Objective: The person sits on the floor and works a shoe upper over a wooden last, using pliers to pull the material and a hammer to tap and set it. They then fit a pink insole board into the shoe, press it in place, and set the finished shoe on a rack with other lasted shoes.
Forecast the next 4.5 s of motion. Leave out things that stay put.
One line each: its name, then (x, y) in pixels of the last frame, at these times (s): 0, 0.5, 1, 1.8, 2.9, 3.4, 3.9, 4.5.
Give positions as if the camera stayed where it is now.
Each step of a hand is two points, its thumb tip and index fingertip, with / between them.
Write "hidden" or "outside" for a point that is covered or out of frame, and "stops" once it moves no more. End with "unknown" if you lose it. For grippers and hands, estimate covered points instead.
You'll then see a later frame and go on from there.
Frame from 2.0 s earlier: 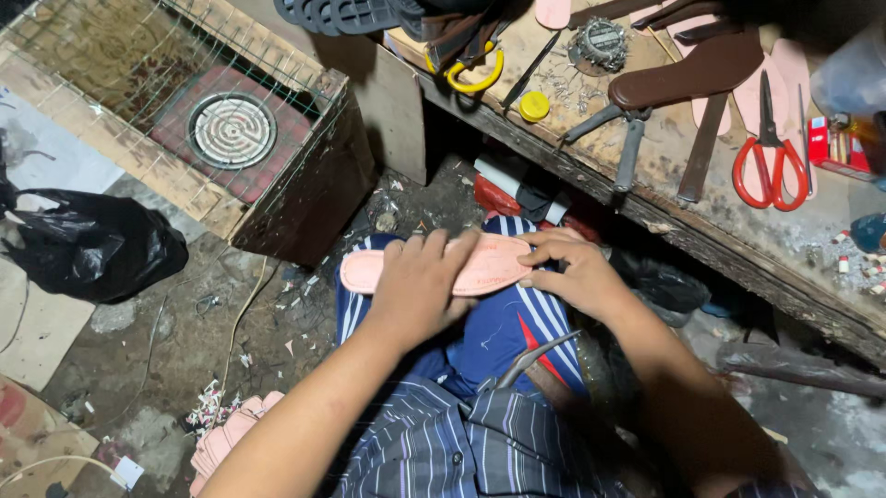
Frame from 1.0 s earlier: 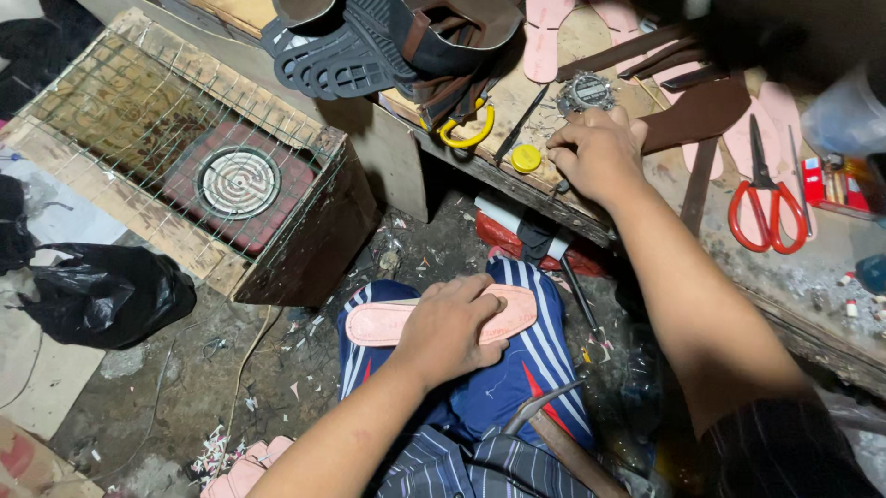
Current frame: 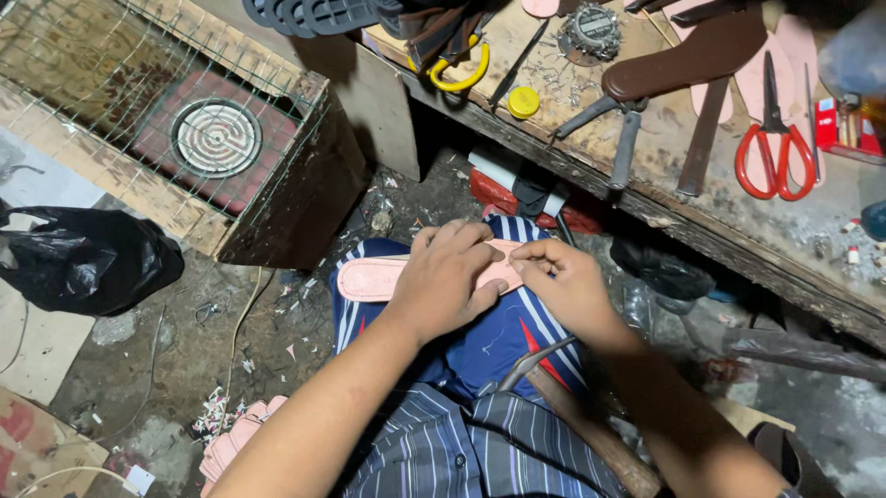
wooden-handled cobbler's hammer: (574, 412) (574, 412) (574, 412) (589, 316) (644, 335) (587, 336) (549, 321) (685, 269)
left hand: (499, 291)/(492, 260) (502, 288)/(498, 261) (503, 274)/(501, 267) (509, 272)/(501, 270) (508, 305)/(501, 247) (510, 303)/(501, 244) (500, 296)/(492, 232) (497, 313)/(505, 230)
right hand: (523, 265)/(517, 254) (515, 269)/(514, 258) (521, 291)/(511, 272) (577, 352)/(589, 313) (589, 348)/(581, 346) (566, 368)/(563, 321) (561, 350)/(568, 310) (662, 308)/(695, 272)

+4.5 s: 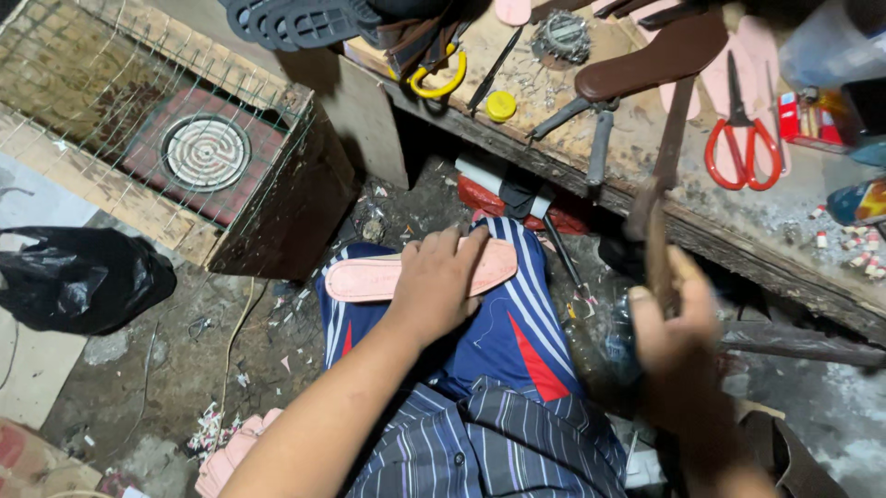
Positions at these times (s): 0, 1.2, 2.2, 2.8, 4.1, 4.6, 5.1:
wooden shoe last with pink insole: (421, 273) (346, 331) (175, 149) (119, 100) (130, 110) stops
wooden-handled cobbler's hammer: (658, 256) (706, 184) stops
black shoe upper with brown trim: (408, 14) (408, 14) (408, 14) (408, 14) (396, 173) outside outside
left hand: (481, 306)/(484, 225) (288, 297)/(314, 251) (181, 175)/(141, 152) (124, 80)/(68, 82) (285, 236)/(318, 243) (336, 34)/(321, 12) outside
right hand: (639, 295)/(668, 259) (400, 406)/(378, 332) (468, 263)/(479, 222) (505, 238)/(511, 222) (495, 240)/(504, 216) (486, 239)/(496, 223) (496, 222)/(506, 211)

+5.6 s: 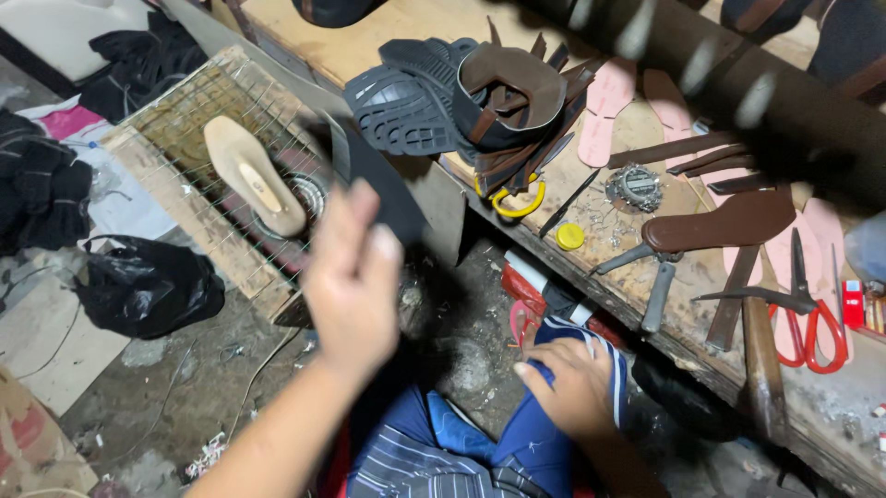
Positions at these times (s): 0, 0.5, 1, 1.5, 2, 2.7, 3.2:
black shoe upper with brown trim: (374, 187) (482, 363) (431, 369) (281, 291) (187, 297) hidden hidden
left hand: (382, 242)/(364, 199) (365, 370)/(397, 353) (374, 423)/(371, 342) (204, 366)/(202, 331) (171, 290)/(190, 296) (236, 240)/(257, 240) (230, 224)/(252, 221)
right hand: (522, 369)/(525, 355) (505, 417)/(489, 374) (506, 415)/(494, 396) (548, 362)/(559, 343) (554, 356)/(561, 347) (561, 340)/(566, 332) (549, 334)/(555, 328)

